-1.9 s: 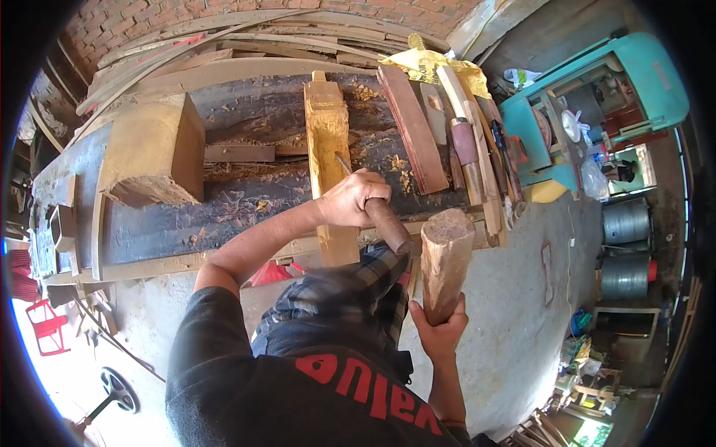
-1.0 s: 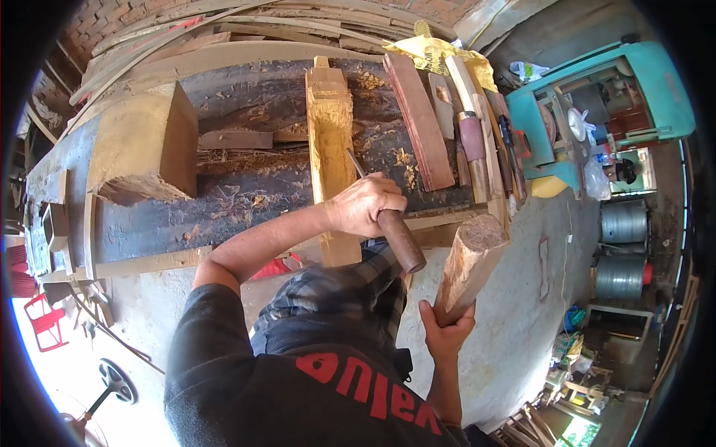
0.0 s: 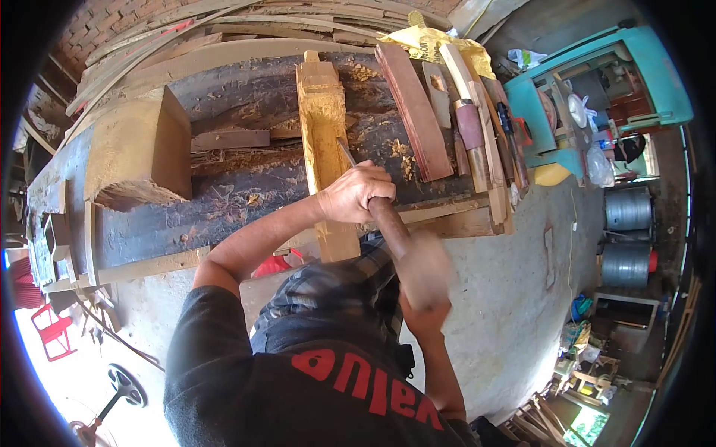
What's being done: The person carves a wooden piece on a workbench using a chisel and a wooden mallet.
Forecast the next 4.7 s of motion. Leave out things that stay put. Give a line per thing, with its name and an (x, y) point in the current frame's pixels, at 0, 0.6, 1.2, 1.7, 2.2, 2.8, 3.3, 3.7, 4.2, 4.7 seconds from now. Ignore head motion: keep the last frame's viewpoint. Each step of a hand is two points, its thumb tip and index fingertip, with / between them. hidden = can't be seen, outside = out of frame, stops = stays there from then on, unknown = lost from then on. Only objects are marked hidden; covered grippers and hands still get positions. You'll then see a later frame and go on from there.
chisel with round brown wooden handle: (378, 203) (377, 193) (372, 190) (378, 203) (379, 204) (377, 192) (377, 193) (357, 58) (335, 62) (333, 52)
club-shaped wooden mallet: (425, 277) (451, 314) (466, 323) (425, 265) (433, 262) (416, 250) (455, 254) (452, 235) (442, 189) (455, 70)
left hand: (379, 214)/(382, 202) (384, 202)/(382, 190) (390, 206)/(379, 189) (381, 213)/(383, 201) (378, 212)/(386, 204) (380, 203)/(383, 193) (389, 207)/(383, 193) (372, 63)/(370, 65) (365, 59)/(341, 53) (349, 46)/(332, 41)
right hand: (401, 288)/(419, 281) (407, 304)/(421, 294) (414, 303)/(433, 299) (399, 287)/(419, 275) (403, 291)/(426, 276) (401, 290)/(424, 270) (414, 289)/(443, 270) (423, 274)/(442, 260) (420, 233)/(433, 220) (436, 105)/(464, 83)

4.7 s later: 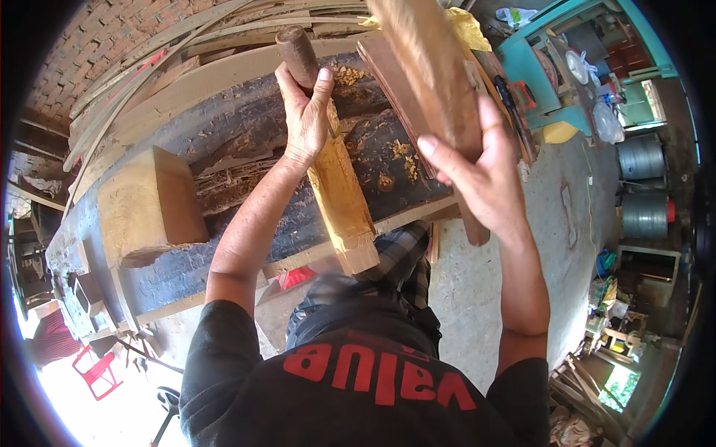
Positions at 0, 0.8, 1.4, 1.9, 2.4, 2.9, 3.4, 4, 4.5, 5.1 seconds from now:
chisel with round brown wooden handle: (309, 78) (332, 62) (312, 74) (321, 76) (290, 80) (368, 164) (399, 200) (392, 201) (383, 206) (388, 218)
club-shaped wooden mallet: (441, 89) (462, 16) (407, 98) (464, 49) (415, 110) (458, 186) (472, 235) (479, 257) (443, 247) (463, 260)
left hand: (324, 70)/(306, 65) (354, 63)/(334, 49) (333, 72)/(316, 58) (344, 78)/(325, 68) (313, 75)/(300, 69) (404, 178)/(375, 144) (418, 212)/(409, 187) (417, 210)/(395, 190) (394, 213)/(387, 197) (405, 224)/(394, 213)
right hand: (424, 139)/(453, 98) (433, 35)/outside (426, 143)/(445, 104) (449, 78)/(471, 50) (427, 169)/(449, 132) (436, 236)/(452, 214) (447, 278)/(466, 263) (446, 297)/(465, 279) (423, 275)/(438, 263) (430, 282)/(445, 267)

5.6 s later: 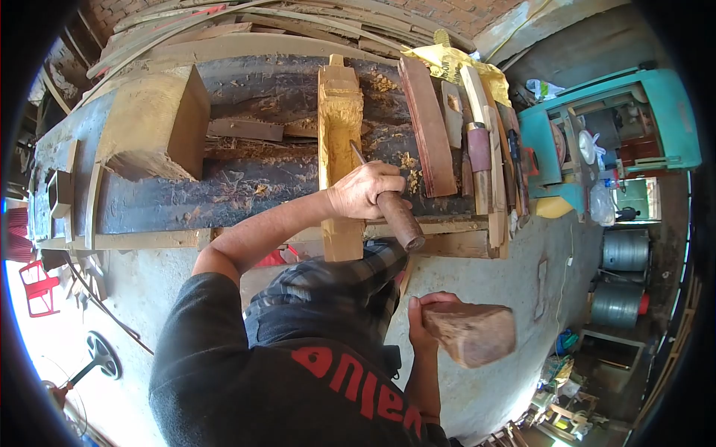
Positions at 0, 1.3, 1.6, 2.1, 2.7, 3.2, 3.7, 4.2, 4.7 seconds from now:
chisel with round brown wooden handle: (387, 200) (385, 156) (381, 178) (377, 193) (381, 203) (380, 205) (382, 209) (378, 208) (370, 197)
club-shaped wooden mallet: (464, 331) (448, 253) (453, 278) (419, 261) (459, 308) (418, 277) (439, 334) (442, 279) (425, 262)
left hand: (403, 213)/(393, 195) (398, 162)/(397, 155) (407, 189)/(396, 176) (401, 202)/(386, 191) (402, 211)/(389, 198) (401, 214)/(388, 201) (400, 216)/(389, 204) (397, 216)/(384, 203) (389, 205)/(376, 192)
right hand: (410, 297)/(425, 300) (412, 275)/(432, 267) (410, 293)/(430, 286) (395, 283)/(413, 275) (408, 293)/(424, 293) (391, 286)/(407, 274) (398, 290)/(415, 284) (400, 287)/(415, 281) (397, 281)/(413, 276)

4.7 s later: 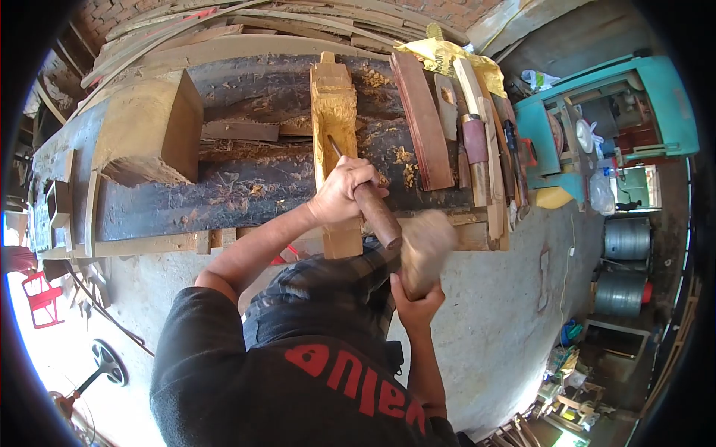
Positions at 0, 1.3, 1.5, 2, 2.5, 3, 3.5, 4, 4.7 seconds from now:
chisel with round brown wooden handle: (365, 192) (373, 206) (375, 206) (378, 204) (376, 209) (374, 196) (372, 203) (371, 203) (365, 189)
club-shaped wooden mallet: (423, 256) (417, 270) (451, 337) (426, 265) (448, 287) (423, 262) (437, 321) (433, 279) (425, 259)
left hand: (384, 199)/(371, 187) (393, 212)/(380, 201) (394, 213)/(381, 201) (391, 210)/(383, 198) (391, 210)/(384, 202) (393, 205)/(383, 195) (390, 209)/(381, 198) (389, 205)/(381, 198) (381, 191)/(372, 183)
right hand: (396, 276)/(412, 271) (394, 275)/(405, 282) (397, 281)/(411, 290) (398, 279)/(413, 276) (402, 288)/(421, 280) (396, 280)/(412, 276) (392, 286)/(412, 285) (395, 286)/(419, 273) (391, 282)/(413, 267)

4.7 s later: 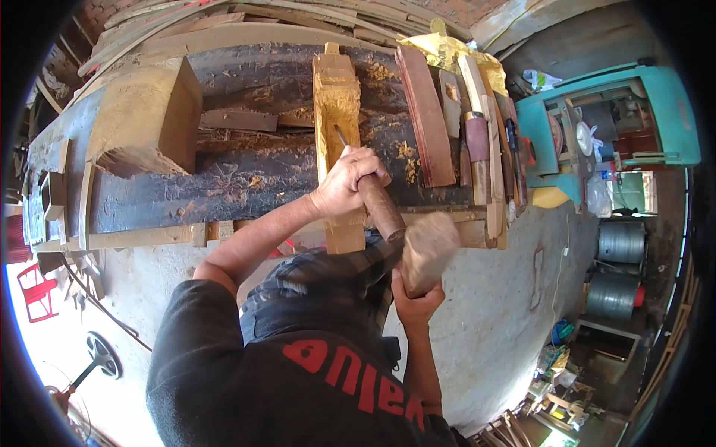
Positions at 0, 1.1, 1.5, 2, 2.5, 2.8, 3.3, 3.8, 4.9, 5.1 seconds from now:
chisel with round brown wooden handle: (368, 184) (378, 195) (380, 195) (380, 204) (383, 196) (383, 186) (395, 183) (398, 192) (388, 199) (384, 196)
club-shaped wooden mallet: (426, 257) (425, 263) (450, 299) (439, 292) (443, 318) (461, 326) (474, 331) (447, 262) (440, 271) (478, 323)
left hand: (385, 187)/(376, 179) (394, 194)/(385, 187) (386, 200)/(387, 193) (394, 208)/(390, 200) (397, 200)/(392, 191) (399, 188)/(390, 180) (409, 187)/(400, 176) (404, 196)/(402, 184) (395, 203)/(396, 193) (394, 200)/(394, 189)
right hand: (392, 279)/(413, 265) (393, 281)/(412, 272) (406, 280)/(414, 283) (398, 287)/(415, 287) (394, 287)/(408, 284) (407, 290)/(419, 296) (419, 284)/(433, 291) (409, 280)/(424, 276) (402, 290)/(426, 275) (416, 297)/(428, 291)

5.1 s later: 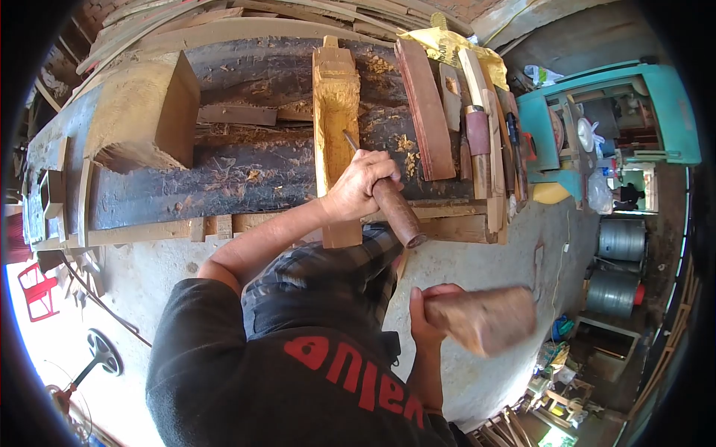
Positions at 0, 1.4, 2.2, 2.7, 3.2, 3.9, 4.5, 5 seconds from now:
chisel with round brown wooden handle: (383, 189) (385, 168) (385, 185) (383, 185) (382, 178) (391, 189) (391, 194) (391, 200)
club-shaped wooden mallet: (478, 318) (498, 318) (419, 254) (456, 320) (440, 256) (484, 305) (436, 262) (450, 340)
left hand: (393, 193)/(393, 182) (401, 171)/(390, 159) (400, 189)/(391, 179) (397, 190)/(391, 179) (392, 181)/(387, 171) (406, 194)/(397, 183) (403, 196)/(396, 186) (399, 204)/(397, 194)
right hand: (415, 291)/(427, 286) (421, 287)/(441, 282) (394, 265)/(408, 269) (399, 272)/(414, 280) (399, 268)/(416, 263) (415, 295)/(439, 286) (398, 280)/(422, 271) (401, 295)/(413, 295)

